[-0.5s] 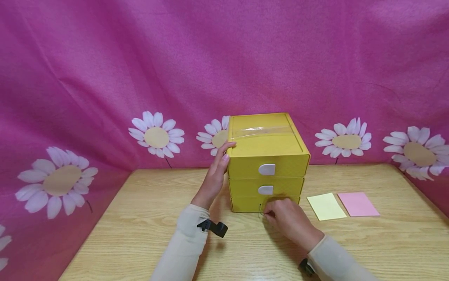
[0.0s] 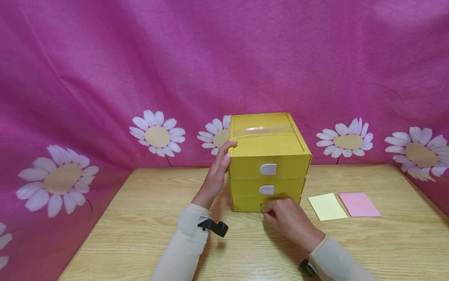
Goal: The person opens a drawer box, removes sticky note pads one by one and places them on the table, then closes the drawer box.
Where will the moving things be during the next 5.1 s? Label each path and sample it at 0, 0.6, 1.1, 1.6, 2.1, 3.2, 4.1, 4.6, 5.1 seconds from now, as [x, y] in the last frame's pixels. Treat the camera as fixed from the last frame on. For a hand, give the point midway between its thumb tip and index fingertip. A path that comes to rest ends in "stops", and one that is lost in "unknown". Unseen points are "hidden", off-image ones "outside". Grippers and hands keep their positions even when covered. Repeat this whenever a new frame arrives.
yellow drawer with wire loop handle: [262, 205] [262, 206] [262, 207] [263, 210] [264, 212] [267, 220] [268, 225] [268, 228] [269, 230]
right hand: [268, 213] [267, 215] [269, 219] [271, 222] [270, 226] [274, 242] [273, 249] [273, 257] [272, 265]

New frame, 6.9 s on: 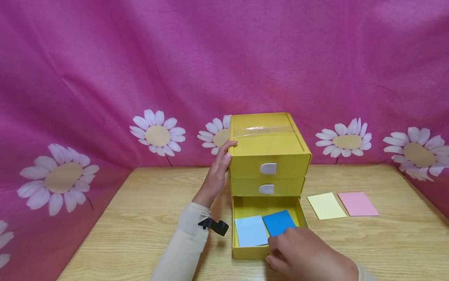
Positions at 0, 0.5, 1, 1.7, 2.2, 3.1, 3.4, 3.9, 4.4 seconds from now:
right hand: [270, 257] [280, 235] [281, 230] [278, 223] [278, 223] [277, 225] [277, 227] [273, 224] [272, 221]

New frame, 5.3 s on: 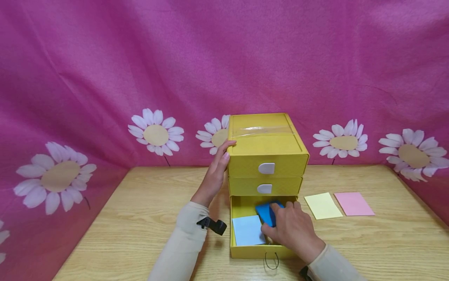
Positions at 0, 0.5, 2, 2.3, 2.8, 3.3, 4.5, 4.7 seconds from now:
dark blue sticky note pad: [272, 215] [271, 213] [280, 213] [288, 214] [299, 215] [310, 218] [327, 220] [328, 222]
right hand: [270, 213] [269, 209] [280, 212] [286, 213] [297, 215] [307, 216] [323, 217] [325, 218]

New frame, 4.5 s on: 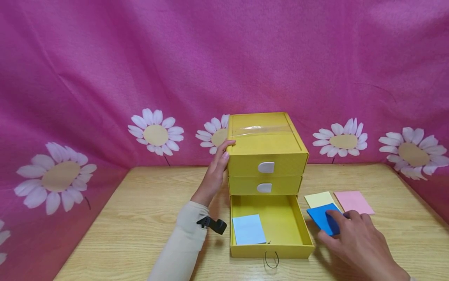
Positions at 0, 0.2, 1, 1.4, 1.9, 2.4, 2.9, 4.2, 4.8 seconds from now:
dark blue sticky note pad: [327, 219] [328, 221] [336, 231] stops
right hand: [323, 216] [325, 217] [329, 225] [330, 226] [330, 230] stops

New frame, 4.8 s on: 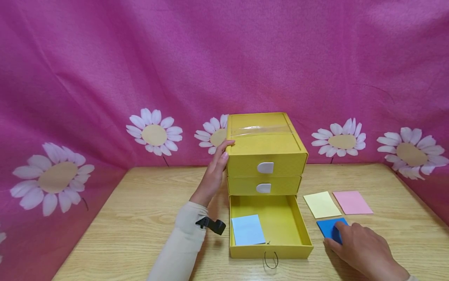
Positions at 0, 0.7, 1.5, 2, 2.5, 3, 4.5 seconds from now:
right hand: [329, 231] [324, 224] [305, 219] [291, 220] [279, 220] [266, 221] [243, 221]

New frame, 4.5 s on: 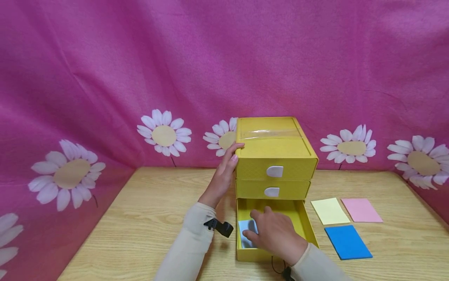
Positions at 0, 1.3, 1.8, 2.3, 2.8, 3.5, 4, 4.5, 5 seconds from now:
light blue sticky note pad: [253, 233] [248, 231] [252, 227] [253, 227] [253, 226] [253, 226] [254, 223] [259, 216] [261, 213]
right hand: [250, 224] [248, 223] [255, 223] [256, 227] [256, 229] [256, 228] [258, 224] [262, 217] [265, 215]

